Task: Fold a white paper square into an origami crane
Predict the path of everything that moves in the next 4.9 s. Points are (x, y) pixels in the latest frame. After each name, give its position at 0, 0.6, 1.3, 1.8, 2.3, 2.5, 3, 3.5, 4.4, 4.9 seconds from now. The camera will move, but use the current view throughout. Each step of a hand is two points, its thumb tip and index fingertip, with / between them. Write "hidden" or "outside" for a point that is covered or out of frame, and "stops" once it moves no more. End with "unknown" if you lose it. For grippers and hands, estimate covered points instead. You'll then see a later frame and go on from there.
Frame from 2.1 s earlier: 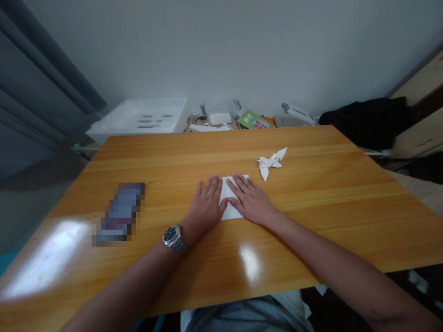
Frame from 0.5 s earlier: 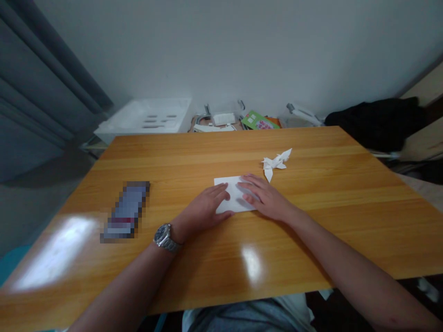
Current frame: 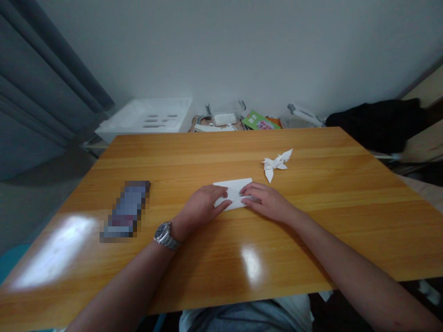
white paper sheet: (233, 195) (234, 195) (234, 197) (235, 200) (237, 200) stops
left hand: (229, 203)/(228, 196) (229, 197)/(229, 186) (230, 199)/(228, 187) (227, 197)/(227, 190) (228, 198)/(229, 188) (229, 196)/(231, 189) (228, 193)/(231, 189) (229, 193)/(233, 190) (226, 191)/(227, 186) (226, 192)/(229, 188)
right hand: (244, 200)/(240, 199) (242, 193)/(241, 192) (243, 196)/(243, 186) (241, 198)/(242, 191) (244, 195)/(242, 190) (244, 194)/(242, 189) (244, 193)/(244, 190) stops

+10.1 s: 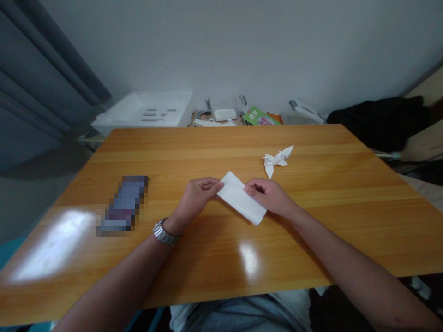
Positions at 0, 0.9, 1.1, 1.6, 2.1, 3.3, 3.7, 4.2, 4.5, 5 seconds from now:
white paper sheet: (242, 197) (244, 195) (243, 195) (242, 193) (242, 194) (241, 192) (242, 189) (244, 186) (244, 186) (246, 182)
left hand: (226, 184)/(225, 186) (226, 183)/(226, 189) (224, 181)/(225, 187) (224, 181)/(229, 189) (229, 184)/(229, 191) (231, 186)/(233, 192) (237, 191)/(234, 198) (239, 192)/(237, 197) (240, 193)/(237, 198) (241, 197)/(238, 205)
right hand: (245, 188)/(246, 195) (245, 186)/(247, 193) (245, 186)/(247, 193) (245, 186)/(246, 192) (243, 186)/(245, 192) (245, 184)/(246, 190) (247, 181)/(248, 187) (250, 178)/(251, 186) (250, 178)/(251, 185) (253, 176)/(253, 183)

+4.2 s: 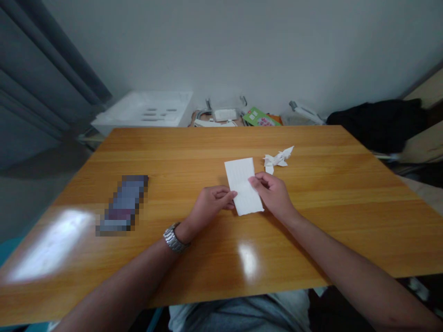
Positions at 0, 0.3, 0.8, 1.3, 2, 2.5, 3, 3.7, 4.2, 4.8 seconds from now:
white paper sheet: (244, 186) (244, 186) (246, 183) (249, 179) (244, 202) (232, 190) stops
left hand: (239, 193)/(237, 197) (240, 193)/(237, 198) (241, 197)/(238, 205) (244, 202)/(242, 211) (235, 205)/(245, 193) (233, 201)/(235, 187) (229, 203)/(230, 185) (230, 204)/(230, 185) (230, 204)/(231, 185) (232, 193)/(231, 183)
right hand: (250, 179)/(252, 186) (250, 178)/(251, 185) (253, 176)/(253, 184) (256, 173)/(256, 180) (245, 191)/(245, 196) (242, 191)/(237, 178) (235, 205)/(232, 182) (233, 210)/(232, 184) (251, 203)/(250, 183) (236, 190)/(236, 174)

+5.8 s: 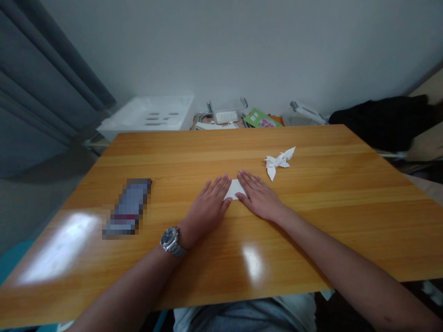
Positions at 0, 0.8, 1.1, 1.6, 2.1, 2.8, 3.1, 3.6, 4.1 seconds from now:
left hand: (230, 200)/(232, 181) (230, 203)/(231, 184) (228, 202)/(230, 183) (236, 208)/(241, 193) (231, 206)/(229, 185) (228, 199)/(228, 186) (231, 208)/(229, 187) (228, 195)/(228, 190) (229, 198)/(229, 198)
right hand: (237, 195)/(238, 175) (250, 193)/(245, 174) (251, 193)/(244, 177) (249, 192)/(244, 179) (246, 199)/(240, 193) (246, 202)/(238, 196) (246, 198)/(240, 198) (246, 194)/(243, 195) (245, 191)/(245, 194)

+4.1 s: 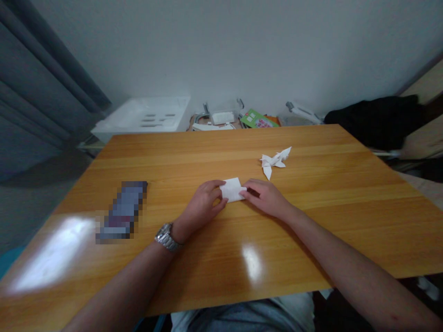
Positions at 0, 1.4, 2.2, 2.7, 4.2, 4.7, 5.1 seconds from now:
white paper sheet: (232, 190) (233, 193) (232, 197) (233, 197) (237, 202) (237, 201) (237, 205)
left hand: (226, 199)/(226, 200) (225, 193)/(224, 184) (223, 193)/(222, 189) (224, 189)/(224, 186) (228, 192)/(227, 187) stops
right hand: (242, 192)/(242, 195) (238, 192)/(237, 184) (237, 196)/(236, 186) (238, 192)/(237, 184) (239, 192)/(237, 195) stops

